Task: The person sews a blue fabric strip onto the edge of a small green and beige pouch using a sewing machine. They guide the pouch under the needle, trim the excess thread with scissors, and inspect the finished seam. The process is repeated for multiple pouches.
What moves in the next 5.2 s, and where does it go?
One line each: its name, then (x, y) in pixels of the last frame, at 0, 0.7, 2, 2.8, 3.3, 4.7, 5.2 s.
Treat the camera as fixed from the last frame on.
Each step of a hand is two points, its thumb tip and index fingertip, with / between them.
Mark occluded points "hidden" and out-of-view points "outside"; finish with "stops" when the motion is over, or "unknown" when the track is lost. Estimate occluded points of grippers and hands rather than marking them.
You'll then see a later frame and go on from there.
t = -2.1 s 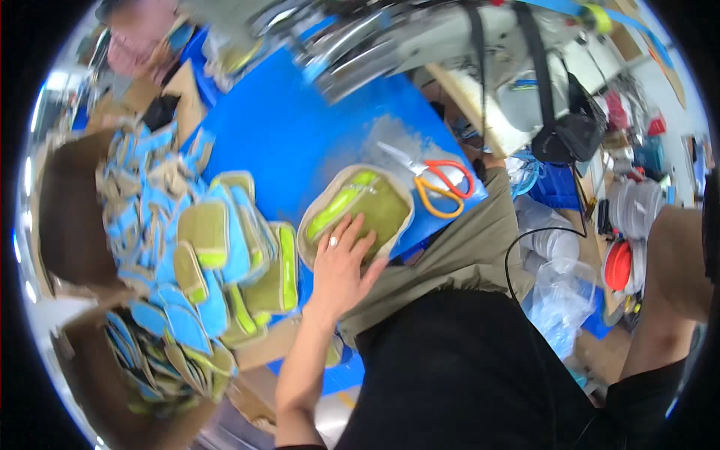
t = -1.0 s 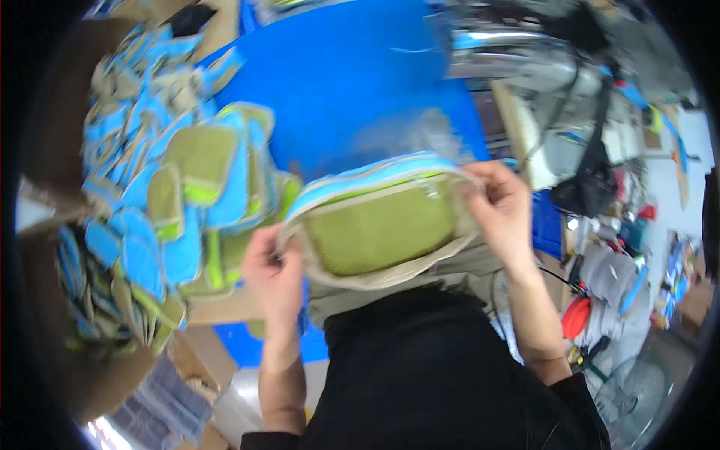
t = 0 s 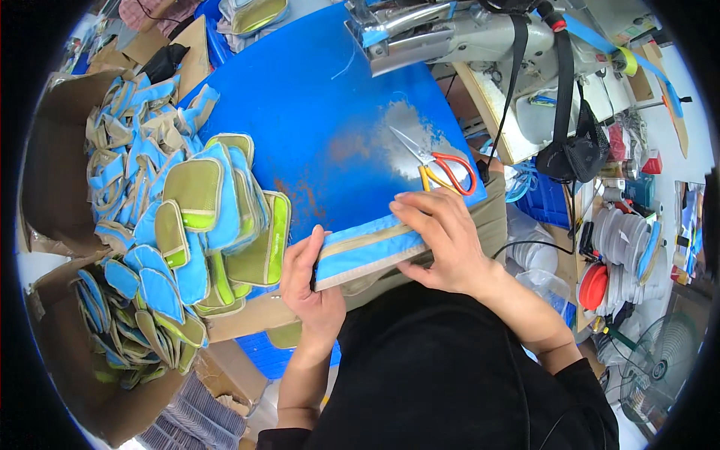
green and beige zippered pouch: (369, 250) (399, 281) (413, 288) (418, 302) (421, 261) (416, 272) (369, 230)
left hand: (333, 254)/(320, 227) (346, 285)/(329, 263) (345, 299)/(344, 284) (332, 299)/(366, 304) (349, 275)/(368, 257) (371, 231)/(403, 235) (288, 243)/(313, 219)
right hand: (404, 256)/(397, 207) (434, 268)/(441, 246) (465, 279)/(460, 266) (467, 253)/(448, 271) (489, 201)/(466, 213) (378, 211)/(409, 233) (443, 207)/(441, 183)

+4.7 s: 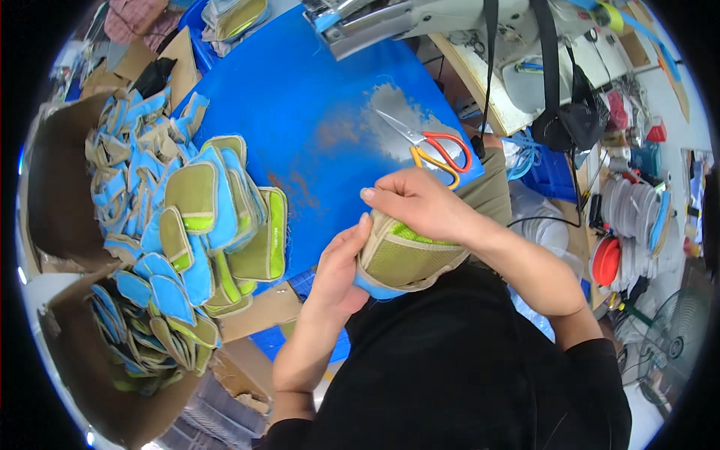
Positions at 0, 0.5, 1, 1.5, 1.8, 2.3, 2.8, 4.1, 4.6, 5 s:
green and beige zippered pouch: (407, 254) (354, 220) (336, 227) (339, 227) (381, 226) (307, 91) (249, 33) stops
red and yellow handled scissors: (423, 144) (423, 144) (423, 144) (423, 144) (423, 144) (423, 144) (428, 158) (390, 112) (397, 150) (402, 142)
left hand: (362, 216)/(395, 218) (283, 235)/(305, 209) (286, 228)/(303, 207) (271, 227)/(297, 201) (318, 239)/(314, 220) (272, 165)/(251, 157) (344, 44)/(320, 34) (331, 37)/(316, 39) (322, 39)/(313, 43) unknown
right hand: (366, 195)/(400, 215) (433, 186)/(429, 162) (430, 193)/(417, 172) (425, 199)/(415, 179) (442, 198)/(448, 190) (450, 169)/(447, 142) (443, 186)/(438, 139) (397, 151)/(388, 85) (394, 213)/(402, 125) (423, 175)/(419, 148)

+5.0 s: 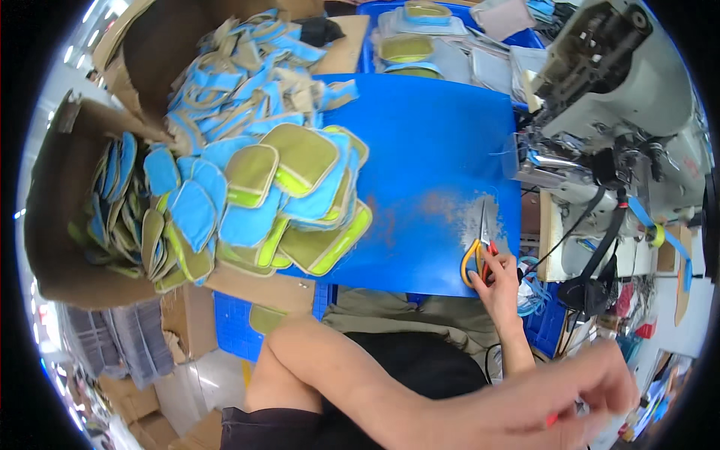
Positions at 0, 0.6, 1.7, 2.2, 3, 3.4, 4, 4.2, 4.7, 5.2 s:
blue and beige zipper strip loop: hidden hidden (266, 47) (369, 185) (450, 291) (464, 251) (435, 258) (427, 253) (405, 262) (411, 255)
left hand: (603, 435)/(626, 409) (411, 255)/(413, 246) (186, 64)/(206, 47) (297, 107)/(323, 113) (431, 265)/(430, 241) (342, 199)/(364, 181) (396, 205)/(431, 210) (382, 176)/(433, 176) (335, 152)/(372, 156) (331, 146)/(369, 144)
right hand: (477, 275)/(486, 255) (398, 336)/(391, 329) (645, 357)/(664, 320) (598, 353)/(601, 330) (516, 276)/(489, 284) (543, 271)/(532, 273) (447, 321)/(462, 274) (418, 319)/(425, 304) (425, 353)/(434, 346) (456, 328)/(461, 328)

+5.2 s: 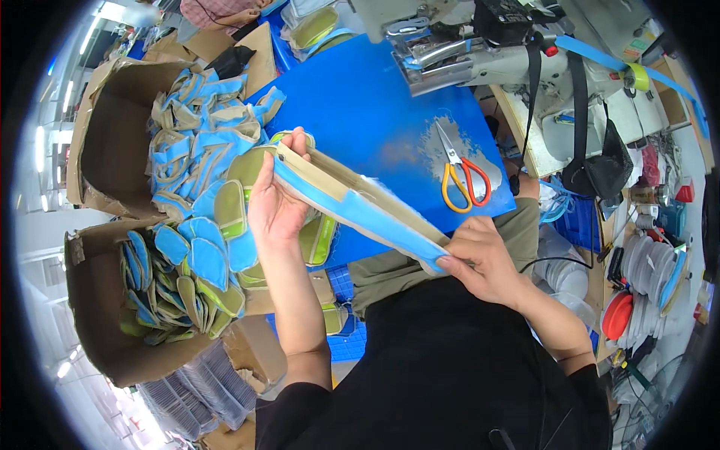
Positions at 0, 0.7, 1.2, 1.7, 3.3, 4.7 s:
blue and beige zipper strip loop: (360, 211) (385, 219) (385, 216) (383, 214) (384, 214) (375, 202)
left hand: (258, 155)/(285, 136) (340, 190)/(355, 169) (325, 192)/(339, 170) (322, 196)/(332, 170) (390, 209)/(354, 166) (380, 217)/(378, 193)
right hand: (442, 264)/(449, 262) (403, 242)/(411, 239) (412, 237)/(412, 214) (408, 239)/(417, 232) (410, 231)/(413, 229) (398, 224)/(402, 224)

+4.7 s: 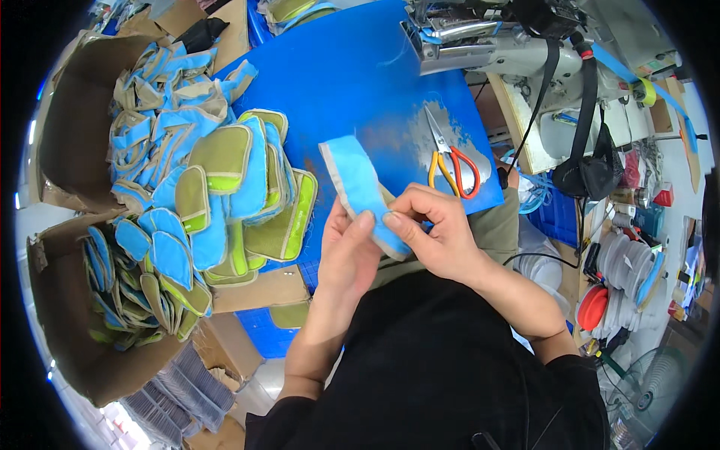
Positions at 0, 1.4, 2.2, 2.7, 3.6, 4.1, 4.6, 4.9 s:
blue and beige zipper strip loop: (362, 196) (388, 231) (388, 232) (394, 239) (388, 219) (391, 219) (384, 224) (385, 227)
green mesh fabric panel: (192, 198) (192, 198) (176, 162) (249, 136) (355, 176) (377, 159) (381, 179) (381, 183)
left hand: (370, 214)/(365, 184) (171, 198)/(169, 179) (149, 159)/(148, 153) (191, 140)/(205, 113) (354, 149)/(350, 136) (381, 190)/(393, 190) (375, 211)/(367, 202) (369, 194)/(366, 192)
right hand: (390, 221)/(392, 221) (430, 261)/(424, 258) (422, 265)/(419, 263) (421, 279)/(416, 275) (415, 212)/(421, 205) (426, 211)/(428, 202) (424, 219)/(428, 212) (419, 224)/(423, 217)

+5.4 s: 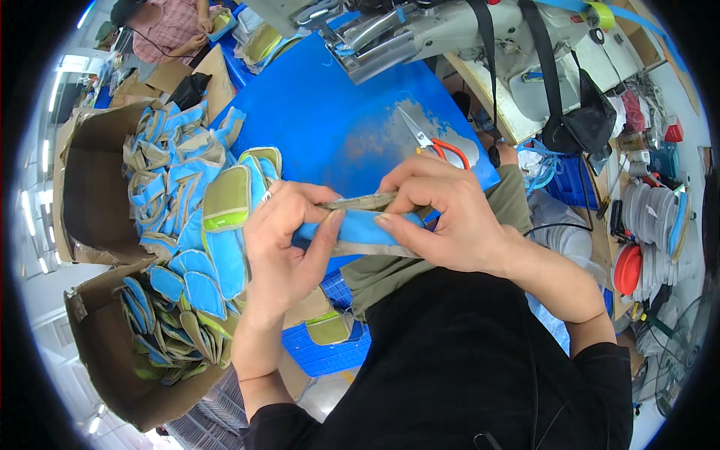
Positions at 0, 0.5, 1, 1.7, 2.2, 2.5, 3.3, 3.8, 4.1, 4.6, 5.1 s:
blue and beige zipper strip loop: (360, 232) (363, 236) (361, 239) (354, 239) (334, 171) (328, 131) (328, 113) (340, 102) (336, 91) (346, 121) (353, 129)
green mesh fabric panel: (360, 202) (361, 215) (359, 220) (328, 248) (414, 197) (402, 161) (386, 138) (393, 135) (376, 115) (372, 108) (369, 99)
left hand: (337, 215)/(329, 221) (337, 227)/(325, 238) (336, 234)/(319, 243) (336, 203)/(308, 198) (317, 113)/(314, 102) (311, 64)/(309, 41) (274, 42)/(276, 21) (364, 75)/(352, 73) (348, 69)/(339, 69) (362, 136)/(382, 128) (383, 158)/(386, 144)
right hand: (390, 224)/(404, 216) (389, 221)/(420, 220) (390, 227)/(418, 221) (379, 228)/(369, 221) (368, 146)/(349, 139) (357, 102)/(341, 101) (353, 71)/(346, 76) (375, 95)/(365, 96) (365, 75)/(356, 76) (398, 155)/(387, 147) (406, 192)/(408, 194)

